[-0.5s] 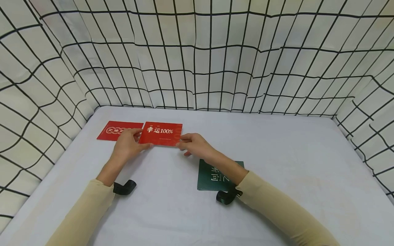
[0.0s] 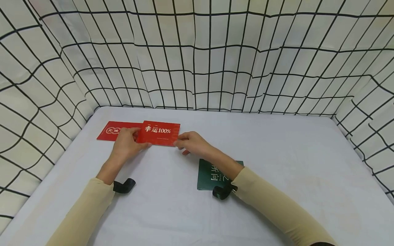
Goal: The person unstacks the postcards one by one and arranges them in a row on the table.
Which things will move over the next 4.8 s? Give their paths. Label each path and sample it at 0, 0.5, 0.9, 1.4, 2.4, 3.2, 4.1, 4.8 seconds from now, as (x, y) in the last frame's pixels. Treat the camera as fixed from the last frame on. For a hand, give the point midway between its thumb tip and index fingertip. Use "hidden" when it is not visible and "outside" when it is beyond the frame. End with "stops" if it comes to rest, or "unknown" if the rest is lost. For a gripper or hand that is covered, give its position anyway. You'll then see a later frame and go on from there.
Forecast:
left hand: (138, 136) (138, 137) (138, 137) (138, 137) (140, 136) (163, 139) (180, 148) (188, 156)
right hand: (169, 140) (168, 142) (168, 141) (169, 141) (172, 143) (184, 147) (195, 150) (203, 155)

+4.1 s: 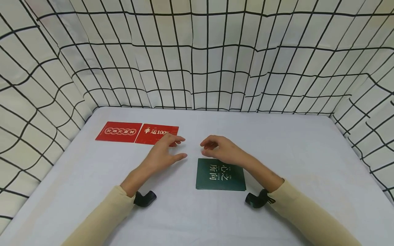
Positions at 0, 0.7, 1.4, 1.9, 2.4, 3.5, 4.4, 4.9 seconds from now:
green postcard printed 心之所向: (220, 174) (220, 174) (220, 174) (220, 174) (220, 174) (221, 174) (220, 171) (218, 164)
left hand: (178, 148) (187, 155) (193, 160) (196, 165) (198, 170) (197, 172) (198, 170) (196, 163)
right hand: (194, 149) (201, 154) (212, 156) (217, 162) (216, 169) (217, 175) (216, 172) (214, 168)

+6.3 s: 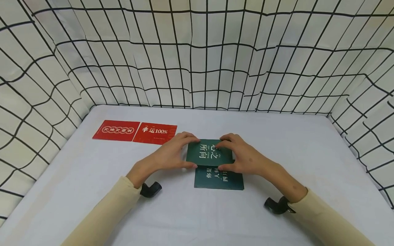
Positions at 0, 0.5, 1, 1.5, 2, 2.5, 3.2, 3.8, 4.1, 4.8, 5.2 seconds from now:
green postcard printed 心之所向: (209, 152) (207, 152) (205, 150) (204, 149) (201, 146) (198, 144) (195, 140) (194, 139) stops
left hand: (191, 154) (189, 154) (186, 153) (186, 151) (184, 148) (181, 144) (178, 140) (177, 138) stops
right hand: (209, 158) (205, 157) (203, 155) (202, 153) (200, 151) (197, 149) (194, 145) (193, 144) (193, 144) (193, 142) (193, 140)

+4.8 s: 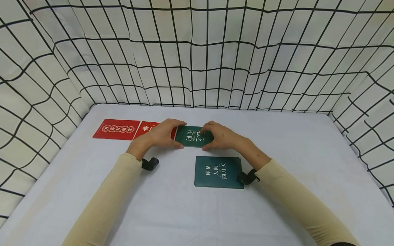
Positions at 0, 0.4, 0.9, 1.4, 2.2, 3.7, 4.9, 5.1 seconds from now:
left hand: (178, 135) (177, 135) (179, 137) (187, 141) (193, 151) (197, 163) (198, 172) (198, 173)
right hand: (194, 141) (194, 139) (199, 139) (206, 140) (213, 147) (216, 165) (215, 175) (215, 176)

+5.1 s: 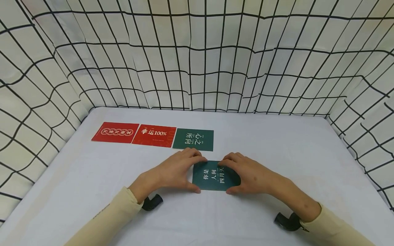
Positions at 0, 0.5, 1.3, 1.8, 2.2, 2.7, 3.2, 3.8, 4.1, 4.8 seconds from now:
teal postcard printed 你是人间四月天: (217, 176) (217, 176) (217, 173) (219, 165) (220, 161) (222, 156) (225, 151) (227, 147) (228, 146) (231, 143)
left hand: (197, 176) (197, 176) (198, 173) (197, 166) (198, 162) (200, 156) (203, 151) (206, 149) (206, 148) (210, 145)
right hand: (213, 178) (214, 177) (213, 175) (216, 170) (218, 166) (220, 160) (224, 154) (227, 150) (228, 149) (231, 146)

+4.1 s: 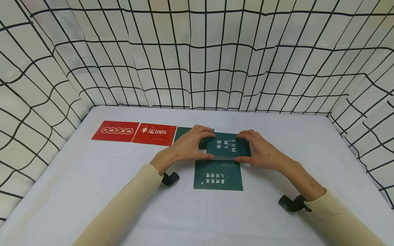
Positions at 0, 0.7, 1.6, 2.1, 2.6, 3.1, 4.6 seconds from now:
teal postcard printed 你是人间四月天: (228, 145) (231, 142) (236, 140) stops
left hand: (207, 147) (210, 144) stops
right hand: (229, 148) (231, 145) stops

